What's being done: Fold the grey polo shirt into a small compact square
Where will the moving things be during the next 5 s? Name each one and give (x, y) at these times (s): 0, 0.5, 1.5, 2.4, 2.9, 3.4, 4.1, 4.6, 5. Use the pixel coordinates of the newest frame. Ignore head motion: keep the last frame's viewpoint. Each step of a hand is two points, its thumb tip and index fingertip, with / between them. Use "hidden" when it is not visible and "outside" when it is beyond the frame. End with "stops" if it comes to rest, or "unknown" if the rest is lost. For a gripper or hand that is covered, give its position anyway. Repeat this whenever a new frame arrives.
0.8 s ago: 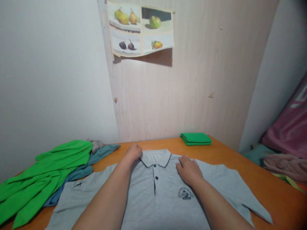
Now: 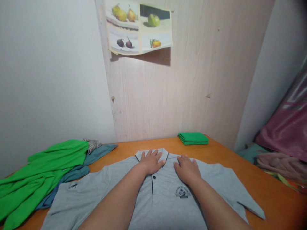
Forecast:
grey polo shirt: (161, 208) (162, 207) (160, 196) (153, 194) (153, 191) (157, 201) (163, 216) outside outside
left hand: (166, 161)/(162, 154) (165, 160)/(162, 152) (160, 153)/(157, 147) unknown
right hand: (176, 163)/(178, 158) (175, 161)/(179, 155) (172, 154)/(176, 149) (172, 153)/(176, 148) (170, 150)/(174, 146) (204, 153)/(203, 152) (209, 164)/(208, 161) (203, 196)/(200, 185) (204, 211)/(205, 191)

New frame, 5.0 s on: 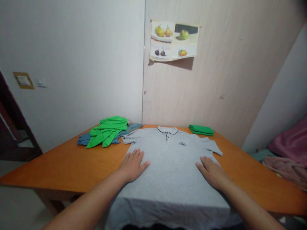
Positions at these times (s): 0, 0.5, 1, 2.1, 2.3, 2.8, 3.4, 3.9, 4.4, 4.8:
right hand: (197, 165)/(201, 159) (198, 165)/(201, 159) (198, 165)/(200, 158) (199, 166)/(201, 159) (199, 166)/(201, 160) (199, 166)/(201, 160) (198, 165)/(201, 159) (198, 166)/(200, 159) (199, 172)/(201, 164) (201, 175)/(203, 166)

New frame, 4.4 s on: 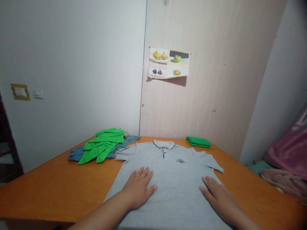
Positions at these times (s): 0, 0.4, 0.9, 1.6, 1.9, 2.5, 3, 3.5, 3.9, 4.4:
grey polo shirt: (168, 188) (168, 188) (168, 188) (163, 177) (163, 178) (165, 180) stops
left hand: (156, 186)/(152, 173) (166, 173)/(160, 171) (172, 172)/(168, 165) stops
right hand: (201, 190)/(202, 180) (203, 193)/(204, 181) (196, 175)/(196, 176) (164, 155)/(167, 156) (167, 156)/(168, 157) (166, 155)/(167, 156) (165, 155)/(166, 156) (166, 158)/(165, 156) (165, 158)/(165, 157) (170, 157)/(166, 156)

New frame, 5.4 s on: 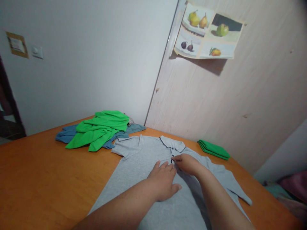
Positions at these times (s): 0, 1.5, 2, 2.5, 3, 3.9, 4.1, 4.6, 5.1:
right hand: (177, 163)/(172, 161) (176, 154)/(176, 154) (175, 153)/(176, 153) (175, 155)/(175, 155) (176, 156)/(175, 155) (177, 154)/(177, 153) (176, 153)/(176, 152) (178, 151)/(177, 151) (174, 157)/(170, 153)

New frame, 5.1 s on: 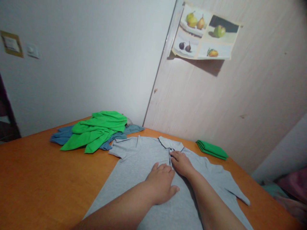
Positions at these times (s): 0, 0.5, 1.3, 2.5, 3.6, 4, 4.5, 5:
left hand: (180, 189)/(176, 174) (180, 189)/(176, 174) (180, 192)/(176, 175) (172, 179)/(164, 165) (169, 174)/(159, 162) (173, 178)/(167, 166) (176, 183)/(171, 170) (176, 183)/(171, 170)

